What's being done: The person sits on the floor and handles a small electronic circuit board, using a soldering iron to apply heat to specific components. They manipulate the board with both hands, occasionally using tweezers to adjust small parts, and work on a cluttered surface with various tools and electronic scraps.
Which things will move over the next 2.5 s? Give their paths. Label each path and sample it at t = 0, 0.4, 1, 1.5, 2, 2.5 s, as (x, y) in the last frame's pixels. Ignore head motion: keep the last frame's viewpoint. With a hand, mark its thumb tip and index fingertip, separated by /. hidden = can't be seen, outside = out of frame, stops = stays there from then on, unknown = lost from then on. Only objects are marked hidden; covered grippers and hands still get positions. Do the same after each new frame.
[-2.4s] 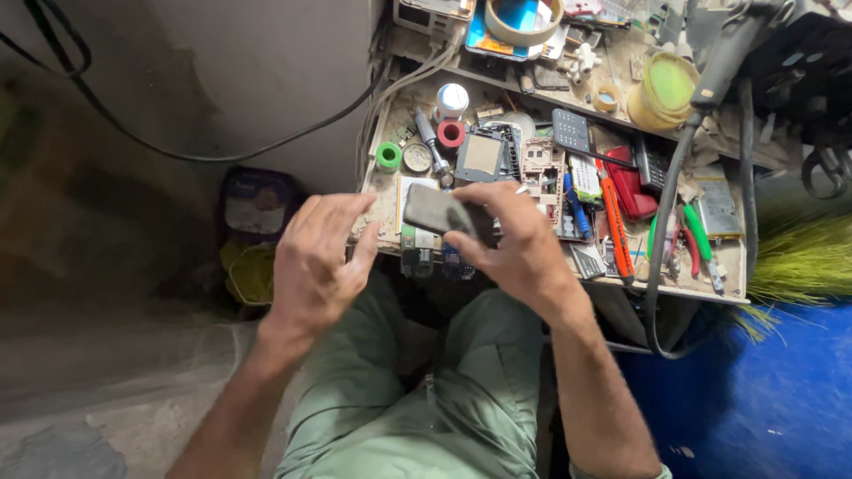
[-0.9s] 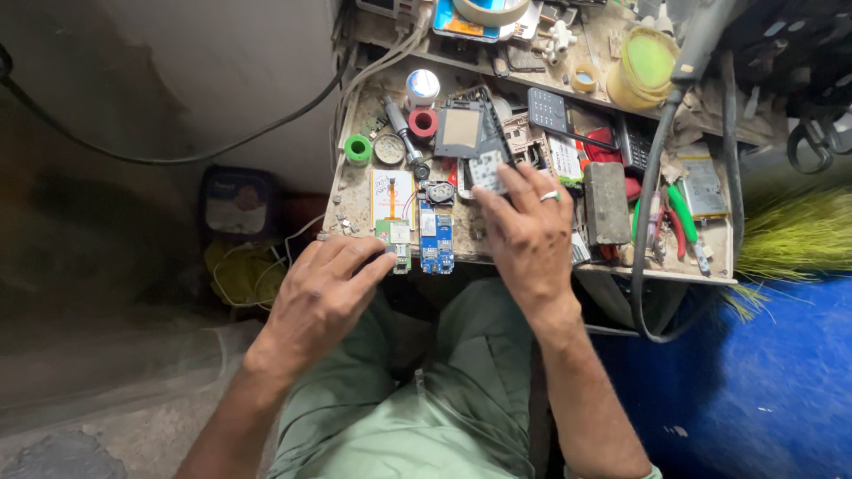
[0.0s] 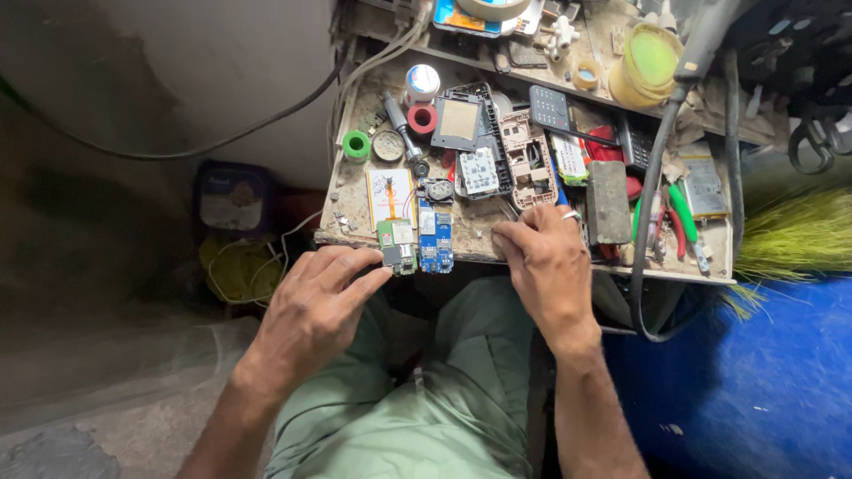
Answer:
blue circuit board: (435, 233) (435, 233) (442, 237) (450, 252) (464, 369) (322, 328)
metal tweezers: (510, 212) (524, 237) stops
left hand: (362, 292)/(386, 267) (350, 291)/(368, 263) (364, 289)/(378, 261) (380, 285)/(398, 256) (448, 389)/(477, 318) (346, 359)/(340, 306)
right hand: (497, 237)/(498, 228) (504, 253)/(505, 248) (460, 259)/(442, 267) (471, 267)/(452, 280) (480, 352)/(490, 369) (398, 165)/(392, 126)

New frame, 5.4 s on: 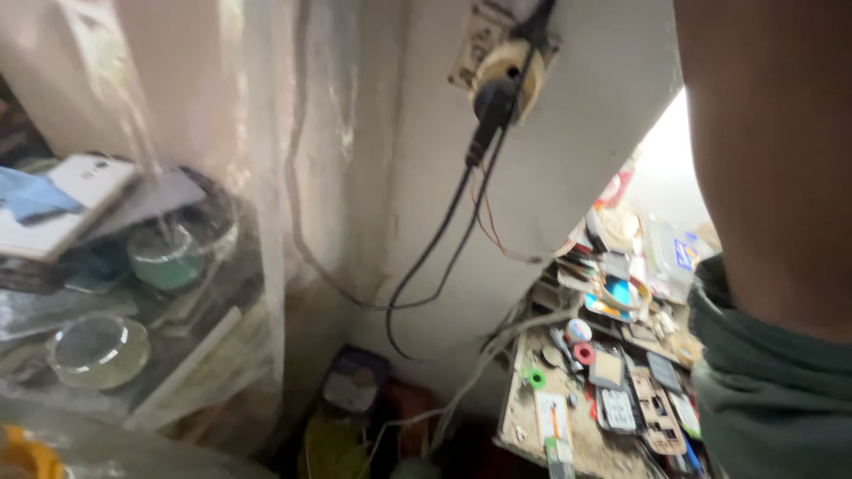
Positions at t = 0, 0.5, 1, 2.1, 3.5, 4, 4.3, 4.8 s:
blue circuit board: hidden (175, 439) (392, 371) (403, 349) (395, 368) (386, 375) (388, 384) (431, 380)
blue-handled soldering iron: hidden (455, 214) (427, 336) (436, 328) (435, 333) (433, 338) (436, 343) (496, 327)
metal tweezers: (546, 252) (546, 252) (546, 252) hidden hidden (613, 206) (596, 230) (589, 228)
left hand: (318, 442)/(325, 418) (211, 434)/(209, 412) (424, 379)/(420, 363) (417, 358)/(428, 345) (428, 365)/(418, 347) (425, 376)/(415, 352) (426, 384)/(415, 356) (458, 383)/(444, 344)

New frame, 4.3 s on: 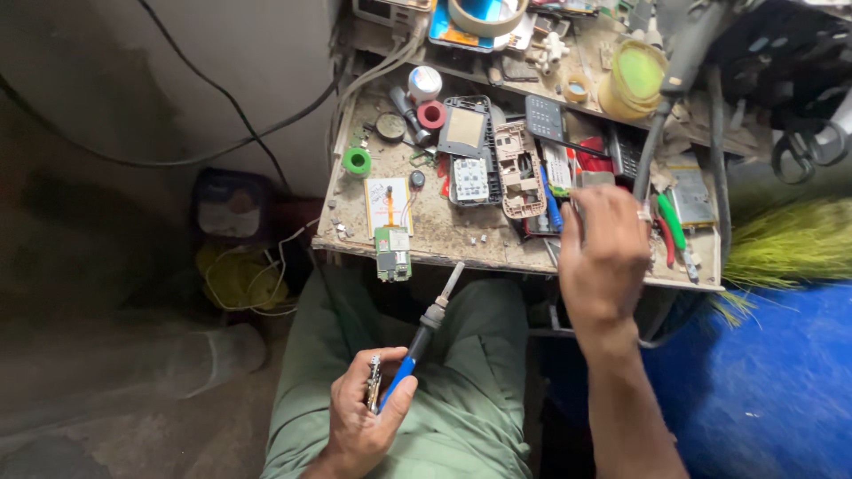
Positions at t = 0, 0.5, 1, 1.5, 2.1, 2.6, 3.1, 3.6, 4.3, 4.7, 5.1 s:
blue circuit board: (374, 383) (414, 378) (341, 275) (329, 249) (332, 251) (353, 246) (363, 248) stops
blue-handled soldering iron: (421, 339) (477, 321) (443, 236) (433, 236) (430, 234) (498, 267) stops
left hand: (412, 381)/(401, 353) (441, 379)/(426, 340) (355, 296)/(329, 244) (343, 276)/(312, 221) (340, 279)/(318, 227) (342, 273)/(347, 222) (346, 274)/(359, 224) stops
right hand: (567, 211)/(575, 194) (447, 322)/(463, 308) (426, 224)/(435, 198) (416, 220)/(424, 199) (412, 219)/(419, 199) (496, 257)/(486, 253) (491, 258)/(485, 260) stops

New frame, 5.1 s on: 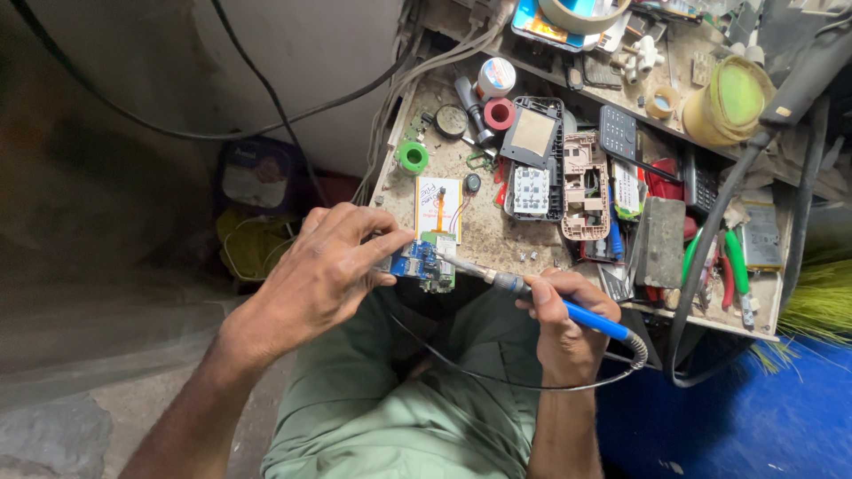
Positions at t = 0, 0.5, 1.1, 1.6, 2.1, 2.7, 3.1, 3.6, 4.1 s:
right hand: (541, 286)/(532, 286) (541, 284)/(534, 282) (539, 286)/(532, 286) (539, 287)/(533, 286) (539, 286)/(531, 289) (539, 287)/(531, 286) (541, 299)/(536, 291) (533, 302)/(532, 290) (527, 299)/(526, 289)

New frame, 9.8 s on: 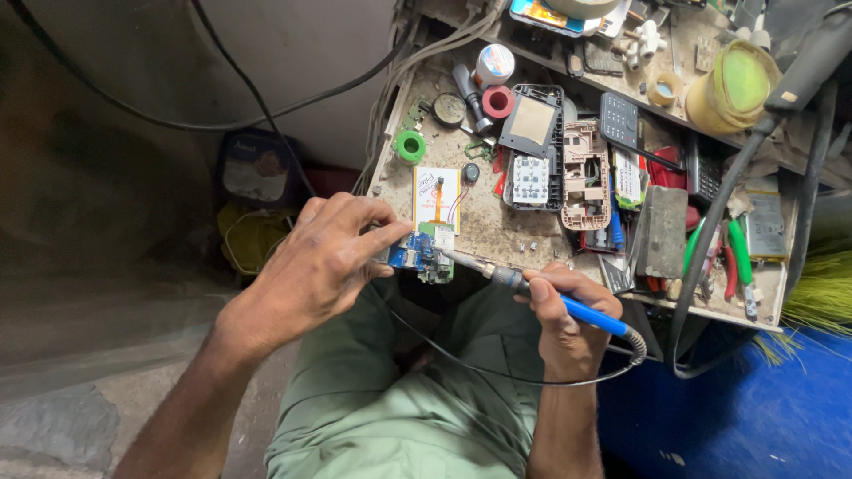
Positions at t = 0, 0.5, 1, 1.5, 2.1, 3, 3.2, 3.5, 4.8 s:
blue circuit board: (410, 253) (410, 252) (416, 241) (495, 239) (505, 262) (497, 248) (497, 248) (497, 248) (493, 222)
green circuit board: (438, 254) (438, 254) (438, 254) (438, 254) (438, 254) (438, 254) (446, 279) (450, 267) (389, 265)
blue-handled soldering iron: (545, 293) (548, 292) (644, 321) (718, 357) (712, 352) (641, 335) (642, 335) (640, 332) (550, 241)
left hand: (389, 275)/(411, 226) (390, 276)/(412, 227) (393, 271)/(417, 215) (468, 249)/(507, 219) (494, 242)/(504, 244) (434, 265)/(454, 257) (445, 275)/(455, 266) (428, 286)/(485, 255) (398, 297)/(403, 241)
right hand: (535, 285)/(529, 279) (544, 281)/(535, 279) (652, 308)/(636, 310) (755, 389)/(726, 345) (751, 385)/(718, 345) (657, 346)/(642, 317) (658, 346)/(643, 316) (657, 344)/(639, 314) (501, 253)/(533, 224)

